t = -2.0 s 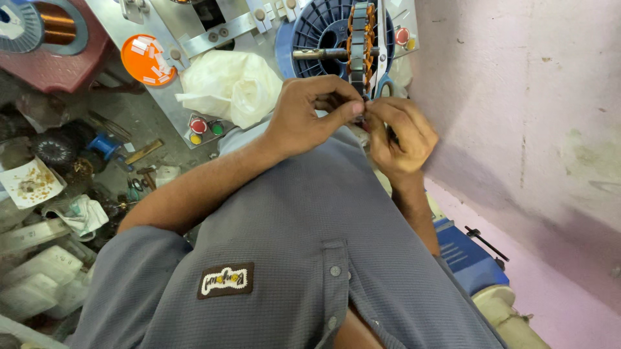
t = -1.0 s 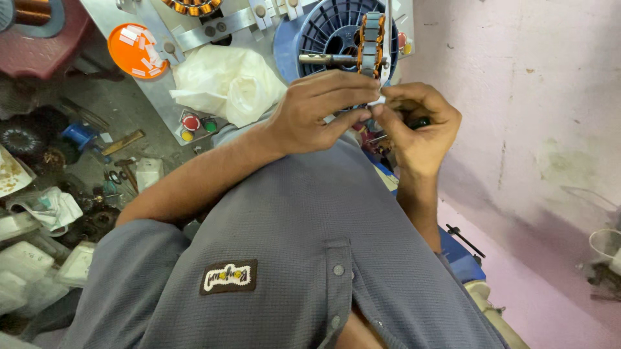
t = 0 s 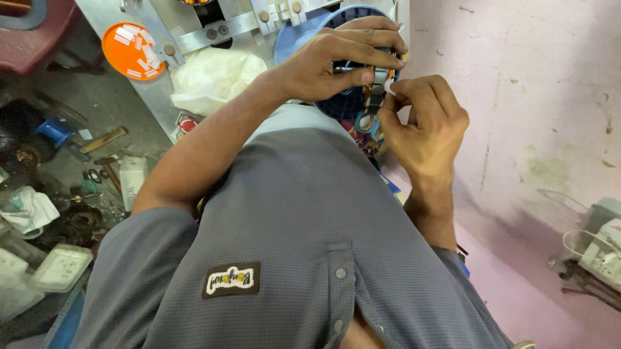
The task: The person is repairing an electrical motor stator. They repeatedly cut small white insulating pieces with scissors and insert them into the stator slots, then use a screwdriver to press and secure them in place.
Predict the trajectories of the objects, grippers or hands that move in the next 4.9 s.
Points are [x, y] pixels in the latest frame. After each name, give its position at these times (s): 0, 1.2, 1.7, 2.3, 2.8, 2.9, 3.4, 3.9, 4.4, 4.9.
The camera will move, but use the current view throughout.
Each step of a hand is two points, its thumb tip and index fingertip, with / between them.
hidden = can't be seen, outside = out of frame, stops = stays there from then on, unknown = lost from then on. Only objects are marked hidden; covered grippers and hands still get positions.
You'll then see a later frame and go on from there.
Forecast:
green-handled screwdriver: hidden [428, 98] [428, 102] [447, 89] [436, 121] [424, 127] [443, 90] [470, 58] [527, 100] [444, 115]
blue-handled scissors: [369, 120] [369, 120] [369, 120] [369, 120] [369, 120] [369, 120] [369, 120] [369, 120] [369, 120] [390, 81]
copper-wound stator on shaft: [379, 80] [385, 78] [385, 77] [375, 75] [382, 67] [383, 69] [385, 72] [388, 71] [381, 77] [381, 77]
left hand: [376, 84]/[398, 67] [374, 103]/[404, 62] [373, 103]/[403, 50] [377, 109]/[401, 53] [368, 75]/[387, 24] [370, 79]/[392, 45] [377, 80]/[396, 55] [383, 76]/[401, 54] [358, 56]/[350, 28] [244, 100]/[246, 97]
right hand: [392, 95]/[395, 89] [399, 86]/[407, 76] [393, 80]/[415, 69] [460, 91]/[463, 85] [415, 107]/[464, 128] [407, 114]/[444, 142] [427, 86]/[475, 97] [438, 61]/[496, 52] [474, 103]/[525, 99] [363, 117]/[381, 103]

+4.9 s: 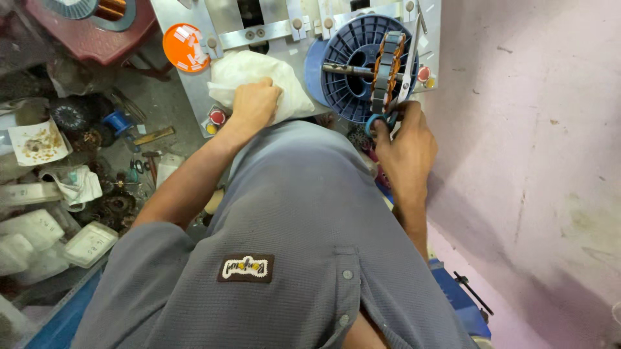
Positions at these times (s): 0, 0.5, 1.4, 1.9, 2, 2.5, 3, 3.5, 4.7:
green-handled screwdriver: [457, 122] [418, 135] [381, 162] [386, 160] [401, 157] [438, 154] [409, 152] stops
blue-handled scissors: [406, 84] [409, 102] [370, 110] [371, 109] [389, 109] [411, 78] stops
small white insulating piece: hidden hidden [376, 21] [365, 18] [366, 20] [381, 104] [390, 123] [384, 123] [383, 125]
left hand: [272, 102]/[274, 99] [276, 95]/[274, 95] [370, 27]/[367, 13] [363, 26]/[360, 12] [362, 30]/[359, 13] [374, 102]/[373, 94] [384, 124]/[385, 116] stops
right hand: [379, 122]/[398, 110] [387, 134]/[414, 129] [347, 163]/[352, 140] [352, 160]/[358, 139] [364, 154]/[374, 135] [394, 122]/[403, 108] [394, 129]/[401, 125] [386, 126]/[395, 121] [387, 127]/[395, 122]

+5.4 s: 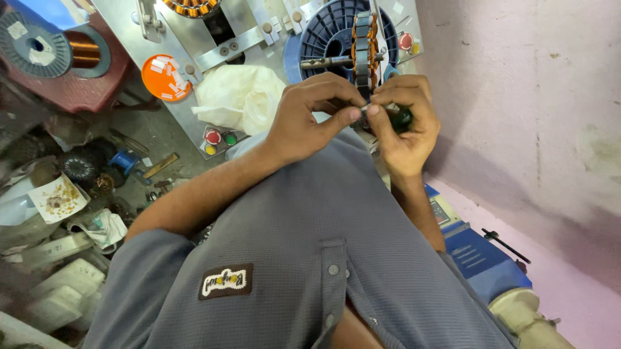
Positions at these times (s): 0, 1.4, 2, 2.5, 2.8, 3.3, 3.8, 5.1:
green-handled screwdriver: [400, 118] [403, 126] [405, 115] [387, 108] [400, 95] [422, 73] [419, 71] [420, 65]
copper-wound stator on shaft: [365, 54] [365, 54] [361, 71] [355, 71] [356, 70] [360, 76] stops
small white insulating piece: [366, 108] [365, 105] [374, 79] [366, 79] [366, 76] [372, 80] [373, 83] hidden
left hand: [358, 112]/[361, 102] [360, 107]/[362, 97] [354, 80]/[377, 51] [350, 85]/[370, 50] [351, 76]/[370, 43] [351, 91]/[370, 50] [350, 96]/[371, 53] [352, 98]/[371, 54]
right hand: [371, 105]/[376, 102] [366, 109]/[372, 96] [376, 86]/[385, 76] [368, 85]/[371, 75] [371, 83]/[368, 71] [376, 79]/[379, 68] [374, 77]/[380, 69] [375, 81]/[387, 72]

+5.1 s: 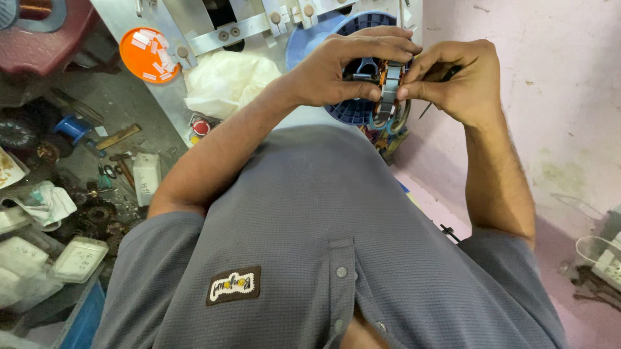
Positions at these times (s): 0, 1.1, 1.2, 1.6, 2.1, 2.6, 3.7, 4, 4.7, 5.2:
green-handled screwdriver: [447, 78] [453, 122] [444, 132] [442, 104] [450, 92] [478, 72] [457, 89] [494, 111] [413, 109] [413, 116]
blue-handled scissors: [396, 114] [396, 114] [396, 114] [396, 114] [396, 114] [396, 114] [396, 114] [396, 114] [408, 74] [408, 69]
left hand: [378, 105]/[404, 61] [387, 100]/[403, 35] [385, 92]/[404, 48] [384, 85]/[402, 49] [381, 83]/[403, 45] [388, 81]/[407, 53] [392, 82]/[415, 50] [323, 30]/[313, 8] [259, 102]/[256, 96] [262, 106]/[262, 107]
right hand: [398, 87]/[412, 79] [437, 111]/[484, 127] [426, 117]/[464, 145] [425, 104]/[454, 119] [433, 85]/[479, 101] [446, 66]/[514, 57] [433, 92]/[484, 85] [486, 94]/[526, 74] [395, 108]/[408, 98] [393, 110]/[408, 104]

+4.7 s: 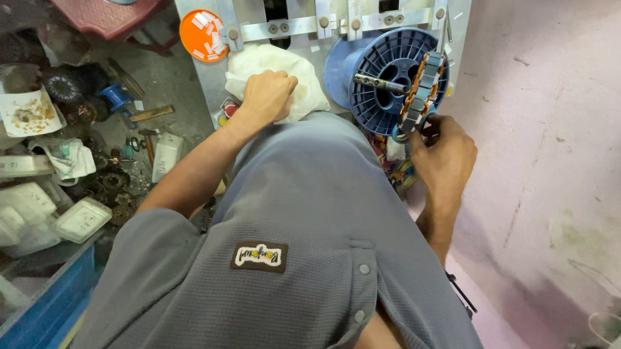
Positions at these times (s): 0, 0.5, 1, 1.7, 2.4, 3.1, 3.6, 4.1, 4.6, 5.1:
green-handled screwdriver: [432, 132] [430, 139] [436, 149] [440, 155] [473, 184] [402, 176] [404, 176] [438, 142] [430, 165] [424, 172]
blue-handled scissors: [436, 95] [436, 92] [435, 109] [439, 115] [488, 138] [390, 125] [392, 125] [444, 99] [438, 96] [438, 96]
small white insulating piece: hidden hidden hidden hidden [322, 56] [402, 46] [401, 48] [398, 70] [401, 140] [397, 138]
left hand: [289, 99]/[287, 93] [290, 104]/[289, 106] [289, 103]/[288, 104] [288, 106]/[294, 102] [321, 64]/[317, 51] [395, 53]/[395, 41] [394, 57]/[394, 44] [392, 72]/[400, 50] [397, 137]/[398, 133] [393, 135]/[395, 133]
right hand: [415, 128]/[429, 121] [413, 130]/[427, 127] [412, 140]/[430, 137] [417, 143]/[431, 142] [448, 189]/[443, 153] [368, 174]/[377, 155] [368, 175]/[379, 155] [424, 133]/[446, 126] [404, 142]/[414, 137] [401, 142]/[408, 138]

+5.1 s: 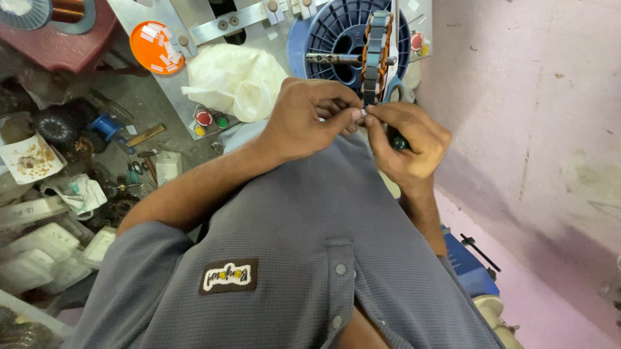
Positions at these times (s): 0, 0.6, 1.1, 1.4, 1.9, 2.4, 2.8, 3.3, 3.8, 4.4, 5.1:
green-handled screwdriver: [399, 142] [407, 135] [413, 140] [407, 145] [409, 143] [407, 140] [400, 140] [424, 125] [417, 120] [406, 108] [444, 81]
small white insulating piece: [363, 112] [371, 105] [379, 112] [374, 111] [371, 117] [371, 113] [369, 112] [385, 101] [393, 76] [386, 73] [394, 74]
left hand: [358, 110]/[360, 107] [361, 101]/[366, 93] [370, 116]/[373, 112] [368, 109]/[370, 104] [370, 110]/[370, 106] [368, 111]/[369, 110] [363, 105]/[368, 103] [381, 110]/[388, 91] [371, 74]/[396, 45] [367, 75]/[393, 50] [377, 70]/[401, 48]
right hand: [369, 115]/[375, 110] [370, 115]/[382, 106] [382, 114]/[389, 105] [376, 117]/[385, 112] [376, 118]/[385, 110] [377, 114]/[381, 107] [374, 111]/[381, 107] [386, 104]/[399, 92] [393, 85]/[404, 76] [389, 81]/[393, 73] [398, 82]/[404, 67]

